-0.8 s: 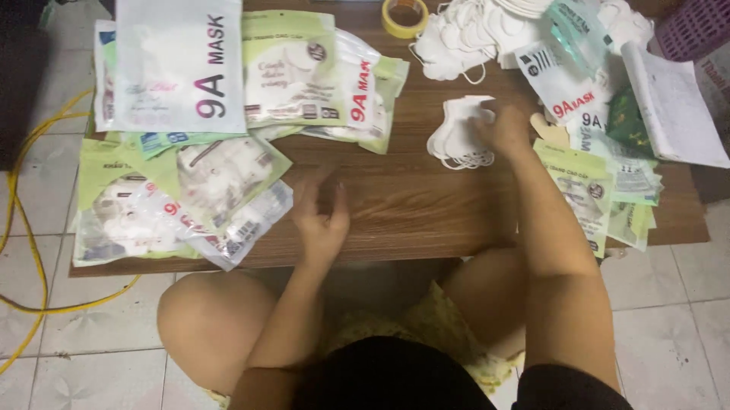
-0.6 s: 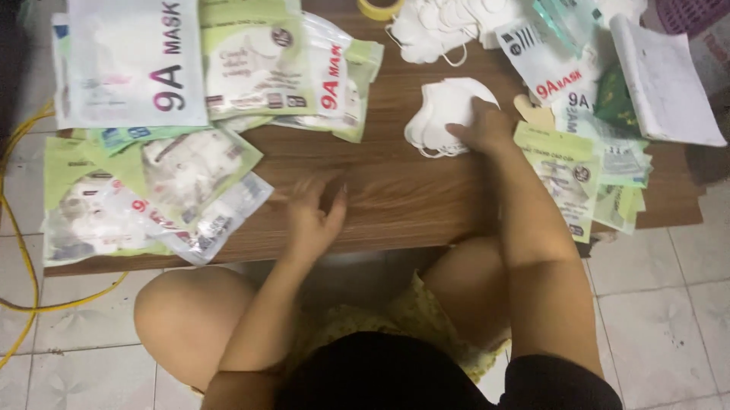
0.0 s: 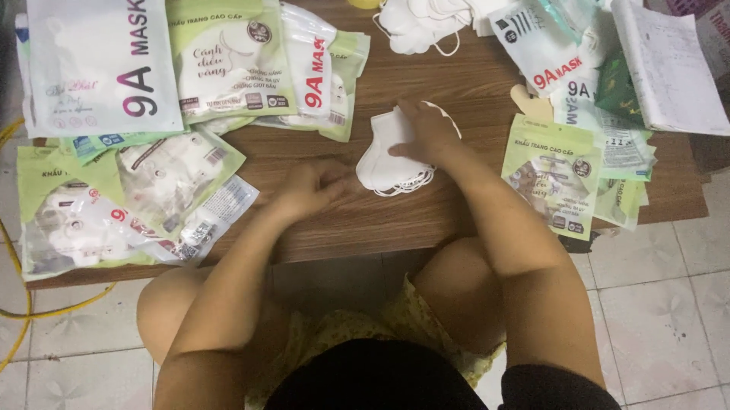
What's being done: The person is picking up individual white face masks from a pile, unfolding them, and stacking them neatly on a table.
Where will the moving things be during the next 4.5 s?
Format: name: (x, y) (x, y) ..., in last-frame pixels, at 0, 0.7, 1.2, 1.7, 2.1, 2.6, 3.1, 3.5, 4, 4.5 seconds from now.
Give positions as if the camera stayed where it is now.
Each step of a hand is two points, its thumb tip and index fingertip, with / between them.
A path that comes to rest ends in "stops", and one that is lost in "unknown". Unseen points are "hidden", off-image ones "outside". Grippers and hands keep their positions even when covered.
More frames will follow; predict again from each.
white face mask: hidden hidden (382, 169) (340, 184) (339, 181) (333, 177) (327, 169) hidden hidden hidden
white face mask: hidden hidden hidden hidden hidden (403, 146) (380, 170) (353, 179) (334, 169) (333, 173)
left hand: (346, 184)/(345, 174) (338, 173)/(341, 165) (346, 173)/(335, 156) (326, 161)/(333, 155) (323, 162)/(331, 157) (315, 159)/(322, 152) (315, 155)/(321, 149) (320, 154)/(329, 151) (312, 156)/(319, 148) (314, 157)/(322, 152)
right hand: (390, 150)/(402, 106) (404, 154)/(414, 103) (386, 166)/(387, 150) (390, 141)/(387, 133) (414, 149)/(415, 118) (416, 140)/(420, 126) (402, 147)/(396, 129) (376, 156)/(376, 149) (404, 132)/(407, 116) (410, 146)/(410, 109)

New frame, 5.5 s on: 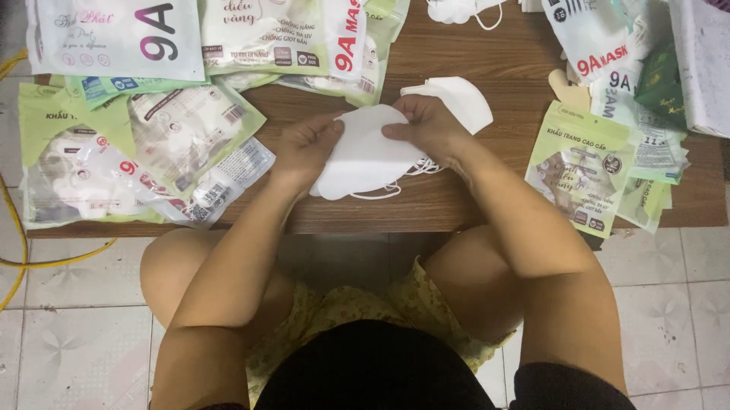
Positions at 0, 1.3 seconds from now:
white face mask: (365, 151) (345, 146)
right hand: (383, 131)/(388, 121) (443, 101)/(443, 95)

